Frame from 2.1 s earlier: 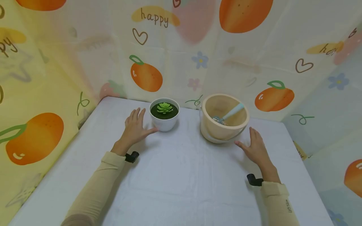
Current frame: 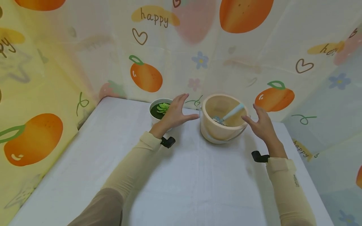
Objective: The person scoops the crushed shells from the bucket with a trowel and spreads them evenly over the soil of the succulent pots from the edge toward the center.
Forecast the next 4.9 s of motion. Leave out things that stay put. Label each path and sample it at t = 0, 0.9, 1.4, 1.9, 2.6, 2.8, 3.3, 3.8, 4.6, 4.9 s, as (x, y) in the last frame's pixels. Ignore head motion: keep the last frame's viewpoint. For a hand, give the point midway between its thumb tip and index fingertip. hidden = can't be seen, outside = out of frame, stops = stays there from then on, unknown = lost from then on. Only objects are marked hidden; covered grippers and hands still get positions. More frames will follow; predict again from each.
light blue trowel: (229, 114) (229, 114) (230, 114) (229, 114) (224, 111) (224, 112) (225, 111) (229, 110) (222, 109) (222, 110)
left hand: (190, 105) (206, 108) (207, 110) unknown
right hand: (244, 110) (236, 105) (235, 105) (235, 106) (225, 103) (222, 105) (225, 103) (226, 102) (222, 99) (221, 100)

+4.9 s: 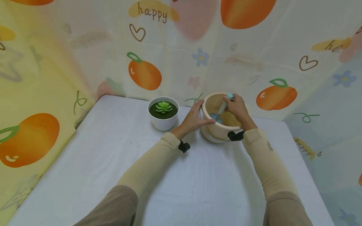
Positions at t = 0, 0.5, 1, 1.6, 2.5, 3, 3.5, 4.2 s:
light blue trowel: (222, 109) (224, 110) (224, 110) (228, 108) (231, 105) (238, 103) (241, 102) (242, 103)
right hand: (222, 98) (223, 102) (223, 101) (233, 98) (243, 94) (250, 93) (256, 93) (256, 94)

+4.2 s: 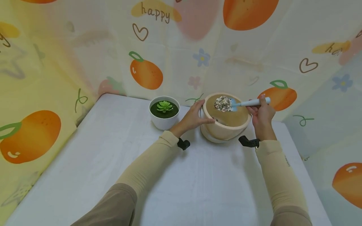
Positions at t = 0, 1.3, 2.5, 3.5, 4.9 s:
light blue trowel: (243, 104) (237, 100) (221, 95) (200, 96) (183, 98)
left hand: (206, 110) (197, 108) (178, 102) (159, 102) (155, 108)
right hand: (257, 95) (253, 92) (235, 86) (213, 87) (194, 87)

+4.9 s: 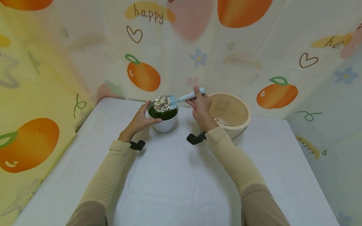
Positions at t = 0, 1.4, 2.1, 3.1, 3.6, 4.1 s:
light blue trowel: (180, 99) (176, 100) (175, 101) (175, 101) (173, 100) (171, 100)
right hand: (191, 88) (184, 90) (181, 90) (181, 91) (178, 92) (176, 93)

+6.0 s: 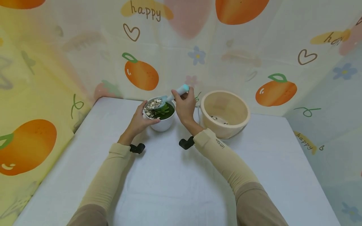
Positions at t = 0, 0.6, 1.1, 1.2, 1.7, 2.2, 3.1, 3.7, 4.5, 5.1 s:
light blue trowel: (169, 98) (168, 99) (167, 97) (167, 98) (167, 98) (166, 97) (166, 97) (166, 97) (164, 96) (175, 92)
right hand: (173, 89) (172, 91) (170, 91) (170, 91) (169, 90) (169, 90) (168, 90) (168, 91) (165, 92) (177, 82)

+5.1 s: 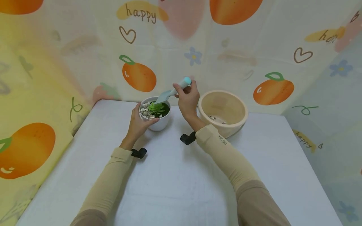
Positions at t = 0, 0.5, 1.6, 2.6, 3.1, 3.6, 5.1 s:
light blue trowel: (172, 92) (181, 91) (191, 88) (200, 84) (207, 82) (218, 79) (231, 92)
left hand: (147, 110) (147, 110) (146, 110) (147, 105) (154, 100) (160, 96) (186, 102)
right hand: (174, 82) (184, 81) (195, 79) (204, 73) (212, 70) (225, 66) (235, 79)

